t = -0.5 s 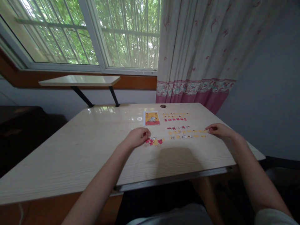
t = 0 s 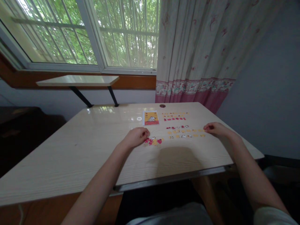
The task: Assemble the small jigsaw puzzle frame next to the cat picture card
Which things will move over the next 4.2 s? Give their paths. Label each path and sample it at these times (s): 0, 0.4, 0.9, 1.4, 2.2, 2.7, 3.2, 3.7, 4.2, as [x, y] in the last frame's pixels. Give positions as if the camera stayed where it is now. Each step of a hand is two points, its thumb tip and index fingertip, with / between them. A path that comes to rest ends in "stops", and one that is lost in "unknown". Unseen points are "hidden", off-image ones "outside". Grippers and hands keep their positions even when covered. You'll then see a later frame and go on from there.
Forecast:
yellow puzzle piece: hidden hidden hidden [157, 139] [158, 133] [157, 134] [165, 124] [166, 123] [188, 115]
left hand: [147, 135]/[148, 137] [148, 136]/[149, 137] [154, 142]/[155, 140] [155, 138]/[157, 139] [158, 132]/[156, 131] [157, 134]/[154, 131] [150, 133]/[151, 134] [144, 135]/[146, 136] [144, 135]/[146, 136]
right hand: [204, 131]/[204, 131] [198, 127]/[198, 128] [163, 136]/[161, 137] [159, 139]/[158, 139] [160, 134]/[160, 135] [158, 137]/[157, 132] [165, 128]/[165, 123] [168, 125]/[167, 121] [189, 113]/[189, 112]

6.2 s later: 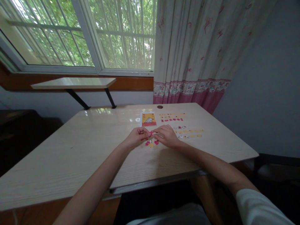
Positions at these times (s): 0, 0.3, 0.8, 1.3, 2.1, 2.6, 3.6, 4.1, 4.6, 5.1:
red puzzle piece: [151, 133] [153, 131] [165, 121] [189, 127] stops
red puzzle piece: hidden hidden hidden hidden [146, 138] [150, 136] [153, 135] [170, 117] [169, 118] [178, 115]
left hand: [152, 134]/[149, 136] [150, 132]/[149, 134] [145, 130]/[144, 132] [144, 133]/[145, 135] [146, 138]/[148, 137] [148, 135]/[149, 136] [154, 136]/[153, 130] [144, 140]/[142, 143] [145, 148]/[142, 145] [143, 145]/[141, 146]
right hand: [153, 136]/[152, 133] [156, 132]/[154, 129] [169, 123]/[166, 120] [190, 128]/[189, 128] [163, 134]/[162, 135] [158, 138]/[155, 136] [155, 140]/[154, 135] [170, 120]/[170, 115] [170, 120]/[169, 116] [178, 117]/[178, 113]

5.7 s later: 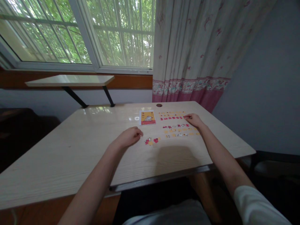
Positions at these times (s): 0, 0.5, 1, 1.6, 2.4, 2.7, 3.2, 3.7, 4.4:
red puzzle piece: hidden [148, 133] [151, 131] [152, 131] [165, 120] [166, 119] [192, 124] stops
left hand: [139, 136]/[142, 137] [146, 133]/[149, 132] [152, 131]/[151, 129] [152, 130]/[149, 131] [143, 133]/[145, 133] [143, 134]/[146, 134] [143, 134]/[146, 135] [145, 138]/[147, 138] [148, 142]/[148, 142]
right hand: [185, 118]/[184, 117] [167, 122]/[165, 122] [152, 136]/[153, 133] [153, 133]/[155, 131] [167, 122]/[167, 120] [169, 121]/[169, 119] [194, 126]/[194, 126] [190, 121]/[191, 121] [157, 138]/[155, 139]

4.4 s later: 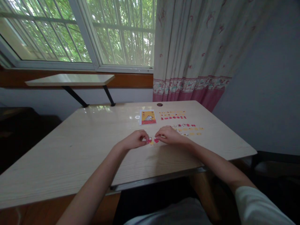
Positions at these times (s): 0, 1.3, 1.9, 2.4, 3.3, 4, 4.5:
red puzzle piece: [148, 141] [161, 123] [167, 118] [199, 126] hidden [198, 126] [198, 126]
left hand: [149, 143]/[149, 142] [148, 131]/[148, 131] [144, 134]/[145, 135] [144, 135]/[145, 136] [147, 141]/[149, 139] [146, 143]/[147, 142] [151, 142]/[150, 141]
right hand: [157, 138]/[156, 139] [162, 126]/[161, 122] [171, 122]/[169, 117] [200, 128]/[198, 126] [177, 123]/[175, 124] [154, 144]/[154, 141] [155, 143]/[155, 142]

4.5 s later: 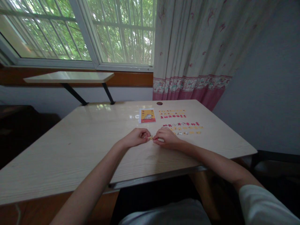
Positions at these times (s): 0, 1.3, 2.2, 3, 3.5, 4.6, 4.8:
yellow puzzle piece: [151, 139] [154, 132] [164, 119] [169, 115] [169, 115] [187, 113] [187, 113]
left hand: [150, 140]/[149, 139] [153, 135]/[154, 131] [149, 132]/[148, 130] [145, 138]/[145, 136] [145, 141]/[146, 139] stops
right hand: [154, 141]/[154, 140] [157, 133]/[157, 134] [166, 122]/[165, 119] [171, 118]/[171, 115] [172, 118]/[171, 116] [187, 113]/[188, 113] [188, 113]/[188, 113]

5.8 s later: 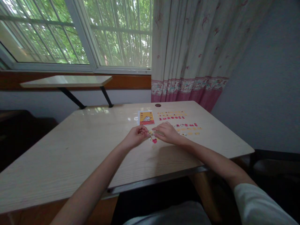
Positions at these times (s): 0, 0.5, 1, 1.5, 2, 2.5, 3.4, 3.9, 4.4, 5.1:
yellow and white puzzle piece: [151, 133] [152, 133] [165, 117] [160, 130] [172, 131] [203, 133] stops
white puzzle piece with black lines: hidden hidden [150, 138] [150, 138] [150, 138] [150, 138] [148, 139] [151, 135] [151, 133] [160, 123]
left hand: [150, 134]/[147, 133] [150, 135]/[148, 132] [144, 136]/[146, 134] [144, 137]/[146, 136] [144, 136]/[146, 136] [144, 137]/[147, 136] [148, 139]/[149, 139] [151, 135]/[148, 135] [152, 136]/[149, 131] [150, 142]/[155, 140]
right hand: [155, 135]/[152, 131] [155, 135]/[154, 132] [166, 121]/[166, 118] [162, 130]/[162, 129] [174, 132]/[174, 130] [205, 134]/[204, 134] [167, 135]/[163, 137] [153, 137]/[150, 134] [153, 137]/[151, 134] [162, 127]/[161, 123]

